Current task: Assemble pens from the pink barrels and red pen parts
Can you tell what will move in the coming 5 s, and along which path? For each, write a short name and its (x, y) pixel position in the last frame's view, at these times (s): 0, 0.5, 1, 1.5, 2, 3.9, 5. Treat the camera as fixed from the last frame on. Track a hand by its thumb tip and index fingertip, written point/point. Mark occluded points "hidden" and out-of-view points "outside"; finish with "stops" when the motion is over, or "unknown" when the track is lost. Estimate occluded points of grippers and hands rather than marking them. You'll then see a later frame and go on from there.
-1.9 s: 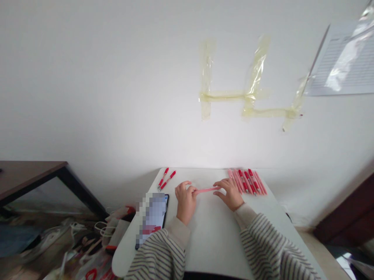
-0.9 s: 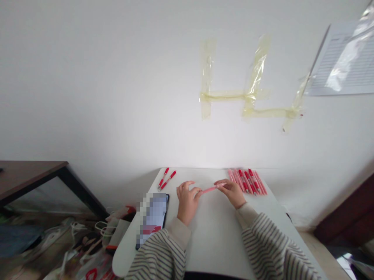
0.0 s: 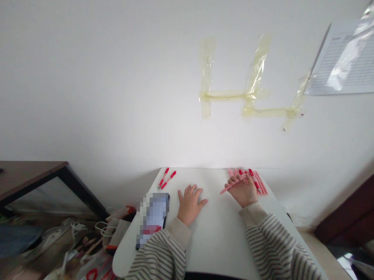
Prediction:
pink pen: (233, 184) (232, 184) (232, 185) (232, 185) (228, 186) hidden (262, 183)
left hand: (205, 201)/(203, 191) (206, 201)/(203, 191) (205, 201)/(203, 191) (205, 201)/(203, 191) (205, 201)/(203, 191) (206, 201)/(203, 191) (200, 203)/(197, 198)
right hand: (246, 172)/(240, 182) (245, 173)/(240, 182) (245, 173)/(238, 181) (244, 172)/(236, 179) (231, 177)/(227, 175) unknown

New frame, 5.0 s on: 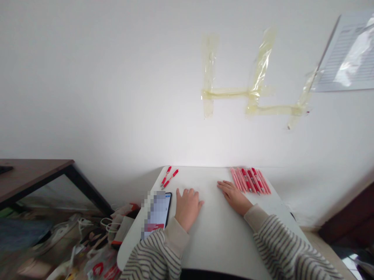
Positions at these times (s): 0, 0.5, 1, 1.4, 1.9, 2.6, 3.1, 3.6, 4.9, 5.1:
clear pen barrel with red grip: (169, 181) (169, 181) (172, 177) (175, 174) (208, 187) (208, 196) (207, 194) stops
left hand: (202, 201)/(199, 196) (173, 182)/(174, 178) (169, 179)/(171, 179) (172, 175)/(174, 176) (203, 188)/(204, 190) (208, 198)/(209, 197) (205, 196)/(208, 193) stops
right hand: (223, 192)/(216, 185) (225, 192)/(215, 186) (225, 193)/(215, 186) (225, 192)/(216, 186) (225, 189)/(221, 180) (219, 193)/(217, 193) (220, 191)/(218, 190) (221, 191)/(219, 190) (221, 191)/(219, 184) (221, 191)/(221, 190)

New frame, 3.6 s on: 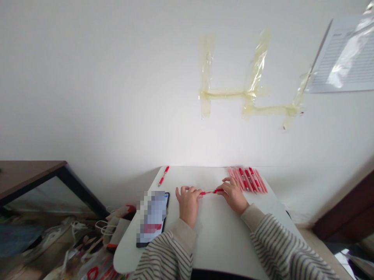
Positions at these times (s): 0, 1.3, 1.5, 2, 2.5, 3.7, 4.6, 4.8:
right hand: (218, 191)/(216, 190) (218, 191)/(216, 184) (219, 191)/(218, 190) (218, 191)/(217, 189) (217, 193)/(217, 186) (218, 192)/(218, 190) (220, 188)/(219, 186) (222, 187)/(221, 184)

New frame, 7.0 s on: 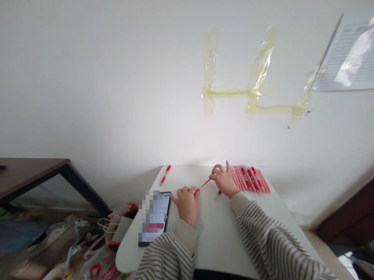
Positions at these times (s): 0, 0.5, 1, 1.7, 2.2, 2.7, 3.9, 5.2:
red ink refill: (206, 183) (210, 184) (209, 186) (208, 186) (214, 184) (215, 189) (216, 192) (216, 192)
right hand: (213, 178)/(209, 180) (217, 179)/(213, 180) (216, 181)/(212, 182) (215, 182)/(210, 183) (221, 179)/(216, 180) (218, 181)/(215, 183) (222, 190)/(219, 190) (208, 190)/(206, 193)

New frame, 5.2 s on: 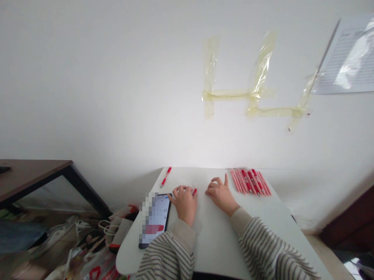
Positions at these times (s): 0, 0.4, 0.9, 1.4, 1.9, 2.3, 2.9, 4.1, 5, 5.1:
clear pen barrel with red grip: (195, 191) (197, 192) (198, 192) (199, 193) (198, 192) (198, 192) (198, 193) (198, 194) (207, 193) (206, 193)
left hand: (195, 193)/(193, 191) (196, 193)/(196, 193) (199, 193)/(197, 194) (199, 193)/(197, 194) (198, 194)/(196, 194) (198, 194)/(197, 194) (198, 195)/(196, 194) (195, 199)/(196, 198) (202, 197)/(203, 194) (202, 196)/(203, 194)
right hand: (207, 193)/(205, 195) (213, 186)/(209, 185) (213, 188)/(212, 191) (210, 190)/(209, 190) (203, 201)/(202, 200) (210, 193)/(207, 196) (218, 193)/(211, 195) (219, 191)/(213, 193) (212, 192)/(209, 190) (212, 191)/(209, 191)

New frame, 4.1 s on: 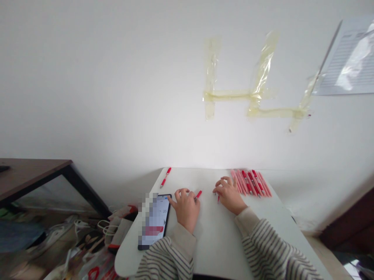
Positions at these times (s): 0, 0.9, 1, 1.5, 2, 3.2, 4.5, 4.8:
clear pen barrel with red grip: (199, 194) (207, 193) (207, 193) (207, 195) (207, 194) stops
left hand: (196, 200)/(196, 199) (202, 197)/(203, 195) (202, 197)/(203, 194) (201, 197)/(203, 197) (200, 196)/(203, 197) (201, 196)/(203, 193) (199, 194)/(201, 195) (199, 193)/(201, 196)

